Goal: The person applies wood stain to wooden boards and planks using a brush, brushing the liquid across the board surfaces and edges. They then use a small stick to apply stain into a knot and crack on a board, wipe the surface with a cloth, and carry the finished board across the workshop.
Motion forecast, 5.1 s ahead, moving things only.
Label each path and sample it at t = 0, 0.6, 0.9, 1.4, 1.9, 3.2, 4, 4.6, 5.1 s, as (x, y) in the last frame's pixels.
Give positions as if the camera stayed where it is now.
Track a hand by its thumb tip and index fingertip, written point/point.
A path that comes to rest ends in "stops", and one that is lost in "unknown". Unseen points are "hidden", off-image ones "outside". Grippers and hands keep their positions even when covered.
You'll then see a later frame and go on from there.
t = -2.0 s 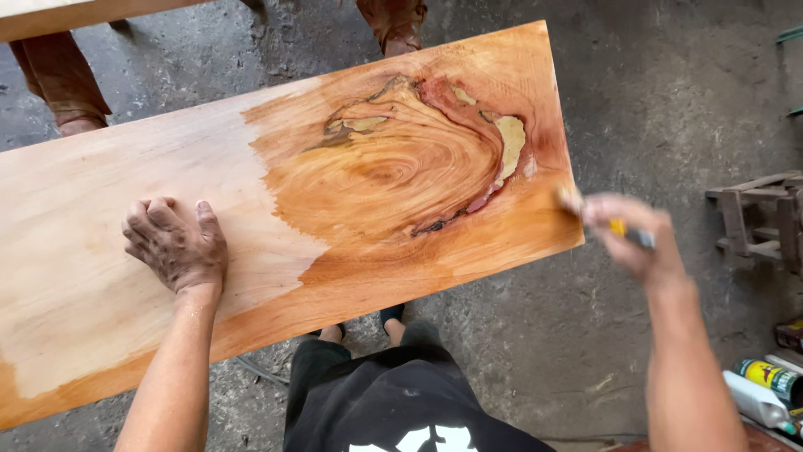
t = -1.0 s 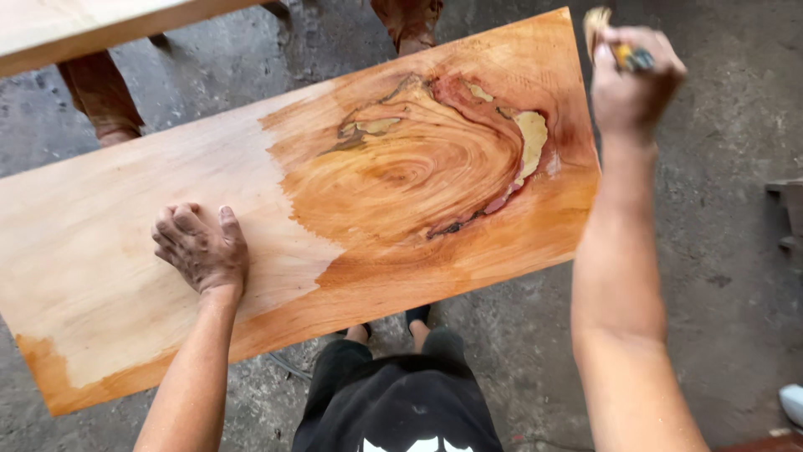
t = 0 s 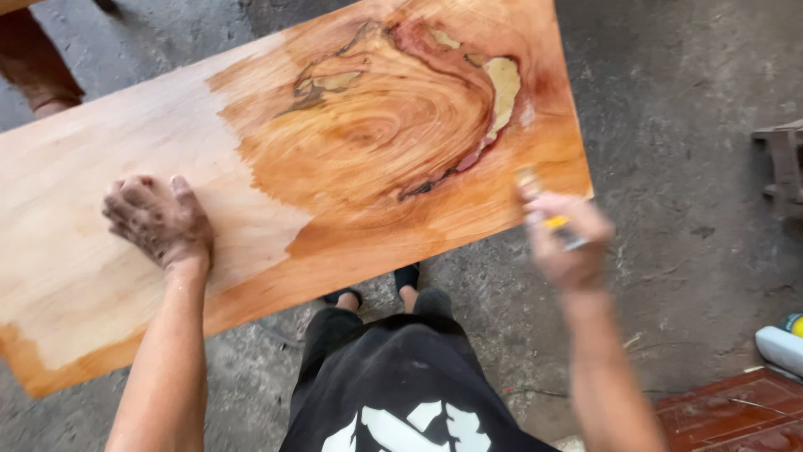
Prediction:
paintbrush with yellow and black handle: (550, 216) (503, 243) (397, 269) (194, 323) (343, 234) outside (322, 207) (227, 287) (101, 335)
left hand: (178, 187)/(150, 184) (178, 168)/(145, 167) (190, 196)/(166, 169) (66, 434)/(75, 437) (114, 403)/(92, 389) (147, 402)/(109, 396) (93, 381)/(60, 369) (87, 379)/(71, 366) (85, 406)/(71, 395)
right hand: (530, 210)/(529, 205) (494, 233)/(489, 231) (397, 266)/(390, 265) (201, 326)/(193, 322) (323, 230)/(330, 230) outside (304, 196)/(303, 195) (220, 292)/(217, 291) (99, 315)/(80, 317)

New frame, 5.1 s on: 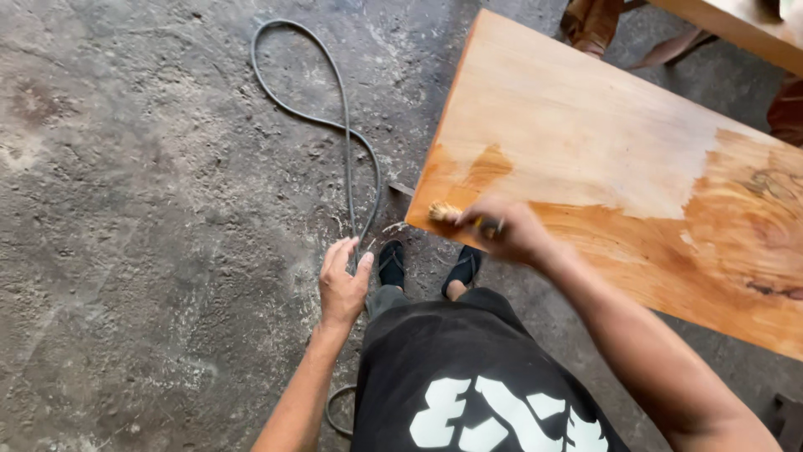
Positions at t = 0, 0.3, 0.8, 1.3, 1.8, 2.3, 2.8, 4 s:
paintbrush with yellow and black handle: (469, 221) (455, 168) (452, 166) (494, 22) (653, 259) (750, 191) outside outside
left hand: (370, 256)/(356, 237) (365, 259)/(353, 242) (349, 254)/(337, 239) (374, 254)/(364, 237) (379, 238)/(371, 221) (497, 195)/(491, 156) (523, 189)/(502, 116) (526, 183)/(505, 114)
right hand: (481, 207)/(476, 199) (463, 172)/(457, 169) (467, 166)/(453, 162) (492, 31)/(483, 34) (631, 244)/(630, 238) (734, 183)/(747, 183) outside outside

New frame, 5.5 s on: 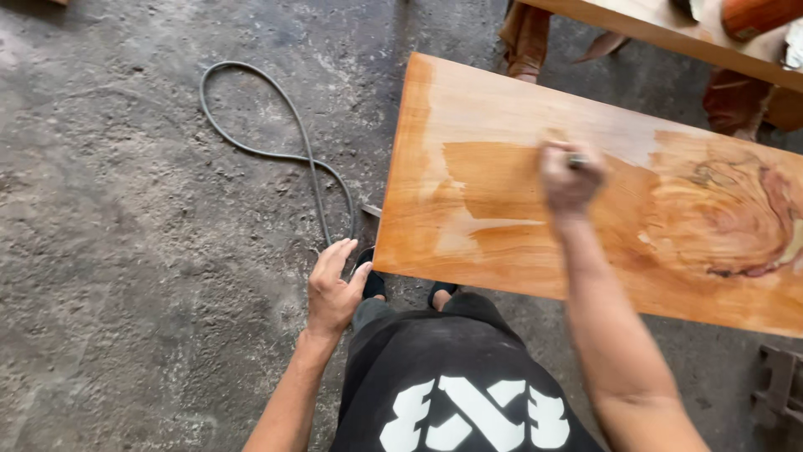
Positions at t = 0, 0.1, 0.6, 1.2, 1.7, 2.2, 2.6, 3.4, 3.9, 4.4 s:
paintbrush with yellow and black handle: (567, 153) (467, 137) (533, 106) (639, 114) (444, 161) (567, 195) (608, 231) (435, 253) (510, 266) (560, 217)
left hand: (367, 265)/(353, 240) (368, 263)/(354, 238) (341, 264)/(323, 242) (341, 263)/(325, 243) (350, 258)/(335, 238) (334, 256)/(322, 235) (344, 267)/(335, 248) (362, 276)/(351, 252) (350, 263)/(338, 239) (340, 266)/(327, 243)
right hand: (554, 146)/(554, 148) (469, 134)/(469, 134) (516, 93)/(510, 99) (615, 99)/(613, 111) (433, 162)/(430, 155) (548, 178)/(550, 188) (587, 208)/(590, 220) (462, 257)/(463, 253) (496, 259)/(496, 256) (536, 195)/(538, 207)

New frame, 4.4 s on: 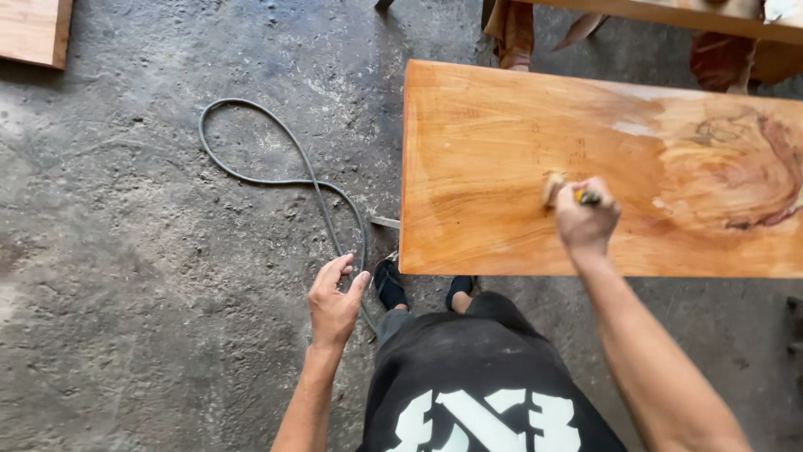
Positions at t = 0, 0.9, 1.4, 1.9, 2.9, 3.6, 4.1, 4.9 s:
paintbrush with yellow and black handle: (575, 195) (550, 133) (517, 101) (554, 97) (742, 208) (548, 242) (678, 253) (462, 265)
left hand: (366, 276)/(350, 254) (433, 238)/(409, 194) (462, 222)/(422, 171) (457, 219)/(413, 168) (451, 222)/(417, 193) (375, 255)/(353, 245) (398, 269)/(381, 258) (364, 298)/(350, 287)
right hand: (547, 177)/(550, 188) (548, 128)/(553, 133) (541, 100)/(538, 108) (569, 90)/(561, 99) (719, 197)/(715, 196) (550, 238)/(547, 230) (662, 240)/(659, 250) (471, 265)/(468, 254)

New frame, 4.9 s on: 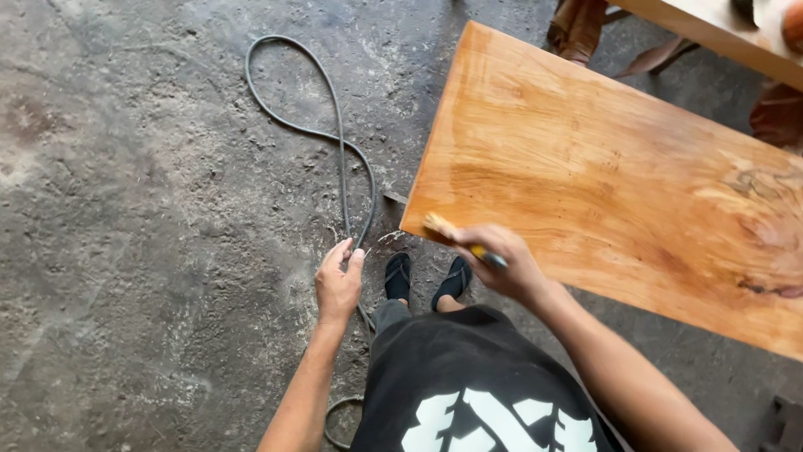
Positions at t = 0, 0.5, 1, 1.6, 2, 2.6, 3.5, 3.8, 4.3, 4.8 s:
paintbrush with yellow and black handle: (465, 242) (424, 209) (653, 267) (777, 294) outside outside (765, 191) (720, 186) outside outside
left hand: (359, 251)/(349, 238) (364, 276)/(352, 258) (402, 219)/(387, 184) (565, 280)/(558, 214) (588, 283)/(583, 212) (584, 282)/(579, 211) (597, 286)/(591, 213) stops
right hand: (474, 245)/(475, 233) (442, 210)/(434, 204) (650, 264)/(645, 262) (793, 287)/(788, 286) outside outside (792, 192)/(784, 190) (751, 185)/(744, 187) outside outside

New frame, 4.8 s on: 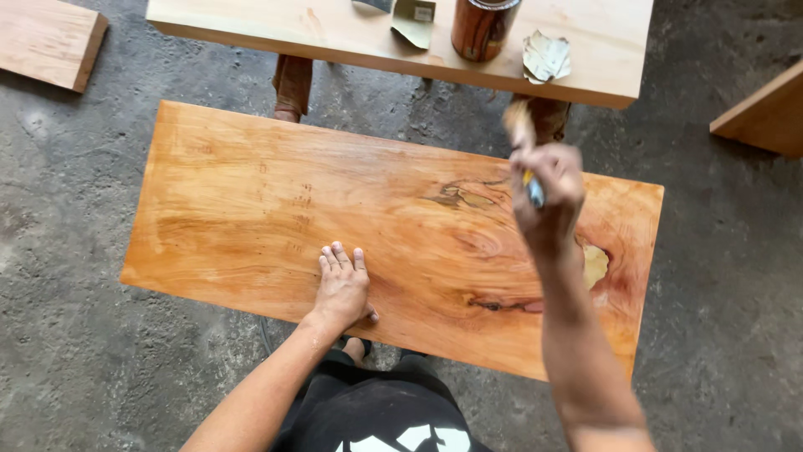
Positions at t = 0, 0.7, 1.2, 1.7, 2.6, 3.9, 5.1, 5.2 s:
paintbrush with yellow and black handle: (527, 163) hidden hidden outside outside hidden hidden hidden
left hand: (376, 320)/(354, 247) (379, 316)/(357, 244) (401, 342)/(388, 295) (564, 329)/(545, 281) outside outside outside outside
right hand: (515, 159)/(516, 155) (465, 216)/(461, 207) outside outside outside outside outside outside

